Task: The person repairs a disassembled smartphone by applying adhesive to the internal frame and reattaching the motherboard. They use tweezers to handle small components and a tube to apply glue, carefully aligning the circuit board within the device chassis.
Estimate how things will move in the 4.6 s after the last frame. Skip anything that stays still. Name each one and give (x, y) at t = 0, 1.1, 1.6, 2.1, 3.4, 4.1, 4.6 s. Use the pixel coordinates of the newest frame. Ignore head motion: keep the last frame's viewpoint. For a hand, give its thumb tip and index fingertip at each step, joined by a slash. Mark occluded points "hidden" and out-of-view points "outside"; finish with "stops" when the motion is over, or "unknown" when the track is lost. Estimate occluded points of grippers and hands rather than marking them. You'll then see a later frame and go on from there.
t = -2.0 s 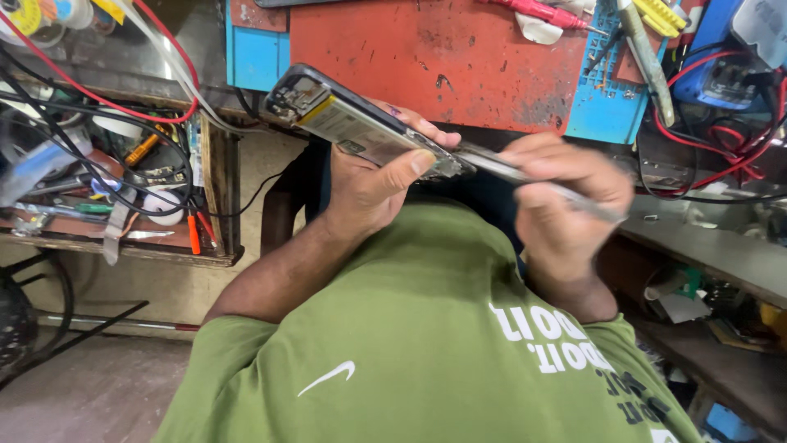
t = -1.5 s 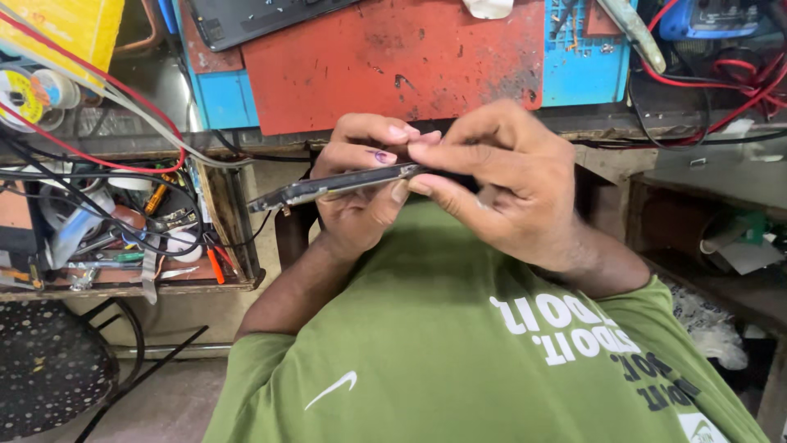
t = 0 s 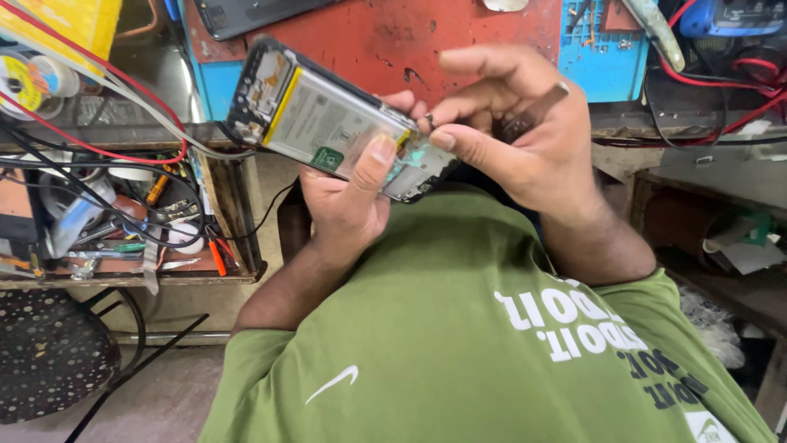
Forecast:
opened smartphone chassis with battery: (342, 121) (402, 225) (340, 111) (357, 93) (379, 141) stops
metal tweezers: (531, 114) (532, 153) (666, 65) hidden (508, 222) (495, 216) (502, 211)
small black flex strip: hidden (452, 144) (561, 40) (580, 5) stops
left hand: (385, 148)/(383, 116) (417, 209)/(408, 185) (369, 134)/(356, 82) (368, 113)/(370, 65) (386, 170)/(384, 104) (387, 170)/(383, 110) (385, 167)/(384, 113)
right hand: (446, 137)/(460, 63) (454, 158)/(504, 117) (544, 66)/(586, 36) outside (440, 199)/(470, 197) (435, 187)/(460, 198) (440, 190)/(471, 196)

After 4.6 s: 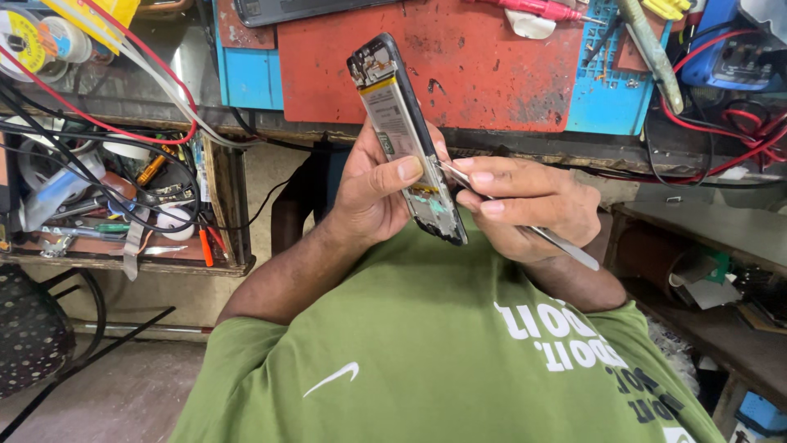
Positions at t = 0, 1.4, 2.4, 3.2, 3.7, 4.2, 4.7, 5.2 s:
opened smartphone chassis with battery: (407, 139) (391, 135) (372, 110) (414, 135) (418, 118) (426, 122) (428, 136) (426, 134)
metal tweezers: (523, 219) (704, 123) (534, 41) stops
pale cleaning toothbrush: (649, 47) (649, 47) (676, 25) (507, 156) (488, 160) (494, 192) (495, 146) (531, 216)
left hand: (411, 166)/(414, 115) (404, 165)/(392, 106) (382, 140)/(375, 103) (416, 143)/(419, 94) (417, 126)/(423, 71) (426, 135)/(434, 59) (433, 137)/(435, 65) (427, 141)/(432, 69)
right hand: (460, 195)/(493, 202) (667, 78)/(676, 52) (646, 28)/(674, 2) (488, 166)/(461, 165) (477, 181)/(451, 176) (469, 191)/(451, 199) (474, 189)/(456, 188) (523, 237)/(498, 241)

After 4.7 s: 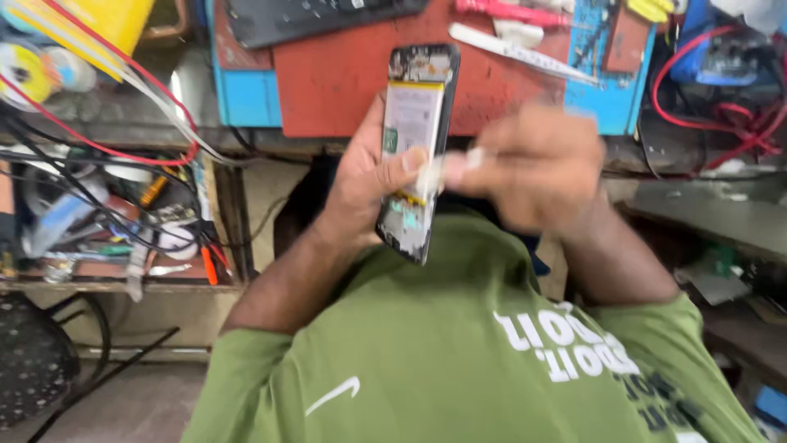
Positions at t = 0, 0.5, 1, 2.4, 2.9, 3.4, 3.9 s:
opened smartphone chassis with battery: (417, 150) (413, 149) (406, 138) (394, 141) (412, 88) stops
pale cleaning toothbrush: (480, 158) (517, 225) (458, 194) (615, 31) stops
left hand: (420, 151)/(420, 82) (415, 155)/(418, 86) (408, 146)/(414, 86) (260, 214)/(273, 204) outside (136, 188)/(52, 156) (410, 212)/(397, 196)
right hand: (463, 200)/(445, 200) (514, 245)/(488, 250) (464, 207)/(430, 207) (444, 182)/(457, 121) (382, 215)/(397, 168) (408, 253)/(403, 219) (496, 192)/(502, 163)

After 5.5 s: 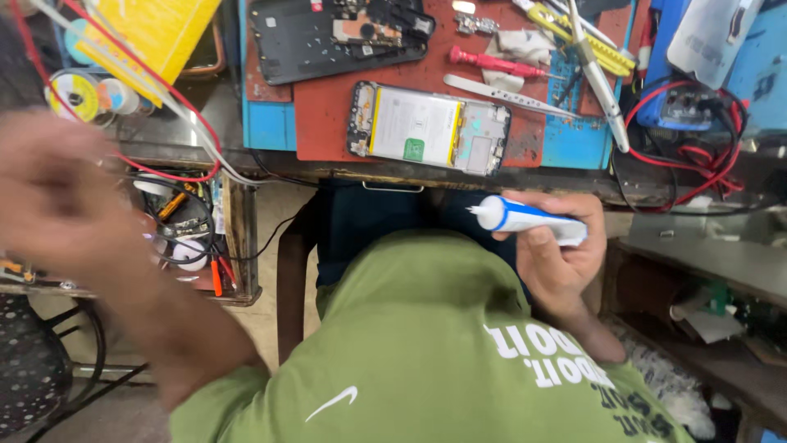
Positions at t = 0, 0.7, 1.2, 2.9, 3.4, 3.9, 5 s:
opened smartphone chassis with battery: (428, 129) (428, 129) (428, 129) (428, 129) (412, 140) (395, 135) (397, 130)
blue and white glue tube: (531, 220) (496, 219) (498, 222) (531, 149) (496, 187) (531, 176) (504, 181)
right hand: (535, 230)/(550, 204) (500, 231)/(513, 204) (500, 233)/(514, 206) (474, 197)/(507, 156) (463, 208)/(471, 196) (535, 193)/(559, 160) (506, 186)/(520, 172)

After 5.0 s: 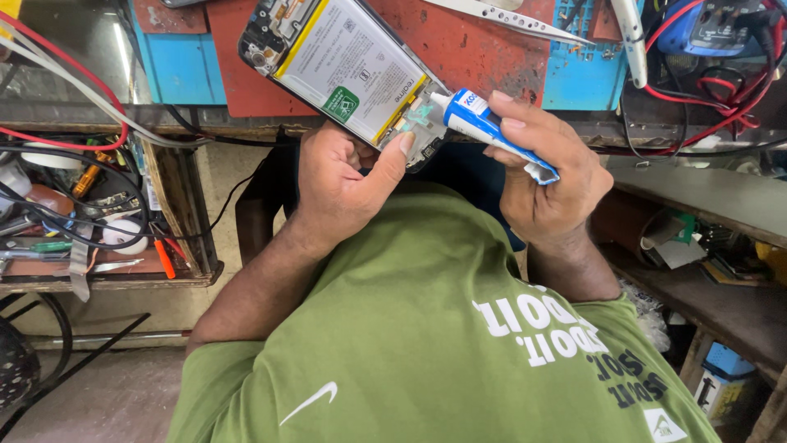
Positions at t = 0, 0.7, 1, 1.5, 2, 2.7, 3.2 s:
opened smartphone chassis with battery: (349, 68) (350, 78) (349, 108) (344, 107) stops
blue and white glue tube: (494, 133) (560, 122) (556, 153) (493, 182) (484, 186) (488, 213) (484, 225)
left hand: (404, 143)/(402, 118) (399, 156)/(404, 125) (355, 196)/(371, 133) (342, 189)/(367, 131) (343, 190)/(368, 131) (342, 187)/(361, 121) (341, 187)/(361, 120)
right hand: (497, 140)/(515, 120) (569, 140)/(586, 110) (570, 163)/(586, 129) (488, 187)/(517, 163) (480, 192)/(511, 167) (480, 211)/(504, 194) (479, 220)/(503, 206)

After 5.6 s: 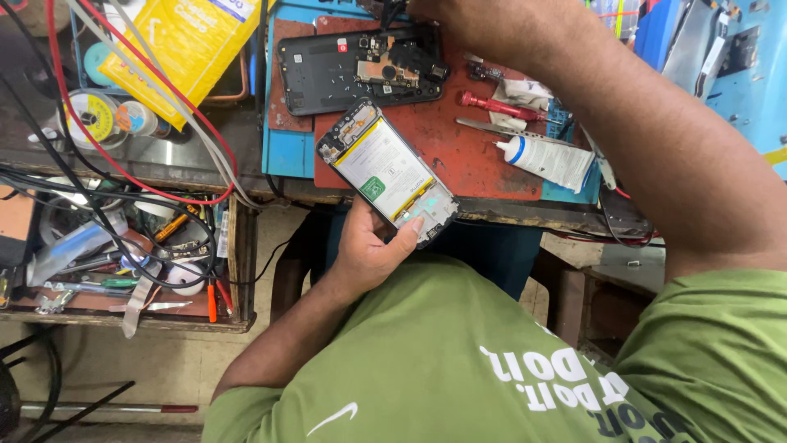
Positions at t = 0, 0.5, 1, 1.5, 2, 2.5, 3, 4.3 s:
opened smartphone chassis with battery: (386, 174) (389, 174) (391, 176) (395, 180) (409, 173) (430, 164) (430, 164) (431, 180)
small silver strip with orange flex cable: hidden hidden (437, 11) (439, 5) (521, 172) (472, 254) (456, 241) (479, 215)
black phone back cover: (362, 70) (362, 70) (366, 65) (378, 86) (378, 86) (378, 86) hidden hidden
left hand: (417, 227)/(403, 184) (418, 228)/(407, 185) (419, 230)/(409, 188) (419, 236)/(414, 191) (422, 218)/(427, 221) (464, 264)/(446, 236) (434, 243)/(424, 224) (438, 244)/(452, 227)

